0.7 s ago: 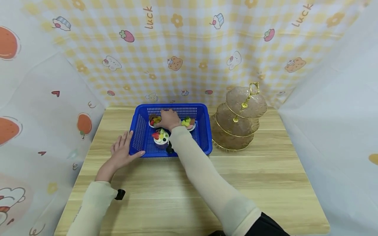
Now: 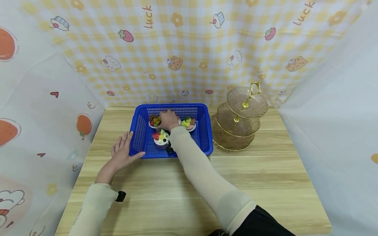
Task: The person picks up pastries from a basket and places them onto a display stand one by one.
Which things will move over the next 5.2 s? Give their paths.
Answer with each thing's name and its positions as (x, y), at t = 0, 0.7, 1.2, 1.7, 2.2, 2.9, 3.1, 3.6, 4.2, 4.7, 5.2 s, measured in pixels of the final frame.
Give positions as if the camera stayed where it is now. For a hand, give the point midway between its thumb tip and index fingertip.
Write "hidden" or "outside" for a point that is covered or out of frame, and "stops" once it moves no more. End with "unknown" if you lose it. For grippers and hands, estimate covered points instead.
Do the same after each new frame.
chocolate cupcake with mixed fruit: (155, 121) (155, 122) (157, 113) (168, 110) (177, 114) (221, 102) (232, 98) (242, 96) (240, 97) (238, 96) (237, 96)
right hand: (155, 123) (154, 123) (155, 115) (166, 111) (176, 115) (219, 105) (230, 101) (240, 98) (238, 99) (236, 101) (235, 120)

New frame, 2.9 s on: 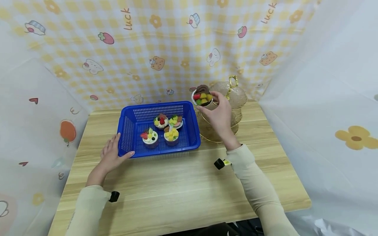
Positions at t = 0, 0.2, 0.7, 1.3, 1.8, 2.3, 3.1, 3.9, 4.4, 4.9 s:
chocolate cupcake with mixed fruit: (203, 97) (212, 93) (222, 91) (221, 92) stops
right hand: (201, 100) (211, 95) (220, 92) (219, 93) (217, 96) (216, 112) (177, 115) (160, 121) (160, 125) (159, 126)

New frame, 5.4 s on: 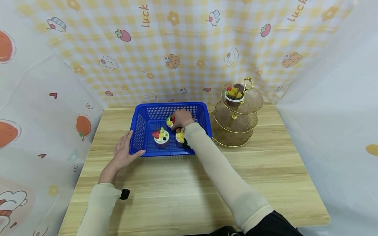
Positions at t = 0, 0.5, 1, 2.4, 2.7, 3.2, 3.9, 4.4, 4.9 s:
cream cupcake with red berries: (172, 121) (170, 119) (172, 113) (264, 107) (265, 101) (262, 96) (259, 95) stops
right hand: (169, 124) (168, 119) (169, 115) (261, 107) (262, 100) (259, 95) (255, 94) (254, 96) (261, 92)

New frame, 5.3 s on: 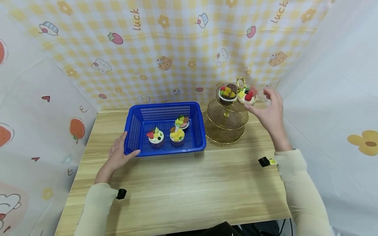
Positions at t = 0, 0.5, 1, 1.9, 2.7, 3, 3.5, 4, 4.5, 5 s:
pink cupcake with green and yellow fruit: (182, 122) (182, 122) (182, 122) (182, 122) (179, 122) (179, 122) (179, 121) (177, 116) (179, 115) (185, 119)
right hand: (253, 97) (228, 123) (190, 119) (176, 122) (174, 126) (175, 125) (176, 118) (174, 116) (176, 117) (181, 119)

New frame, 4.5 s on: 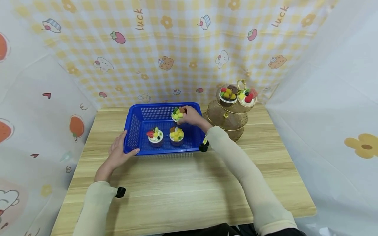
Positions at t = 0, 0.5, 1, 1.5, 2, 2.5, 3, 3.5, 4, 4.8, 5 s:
pink cupcake with green and yellow fruit: (179, 115) (185, 119) (199, 122) (215, 121) (220, 117) stops
right hand: (176, 117) (182, 119) (197, 122) (214, 121) (218, 117) (218, 115) (217, 116) (208, 118) (169, 118) (154, 130) (154, 133)

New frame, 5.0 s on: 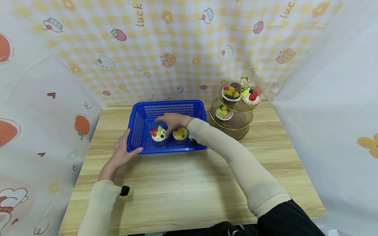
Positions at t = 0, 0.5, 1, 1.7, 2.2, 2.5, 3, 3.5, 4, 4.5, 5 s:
white cupcake with strawberry and blueberry: (158, 134) (158, 134) (159, 134) (158, 134) (158, 134) (158, 134) (154, 128) (154, 111) (166, 105) (196, 118) (235, 128)
right hand: (156, 131) (158, 133) (158, 133) (157, 133) (157, 134) (157, 134) (154, 127) (154, 112) (167, 105) (199, 120) (235, 131)

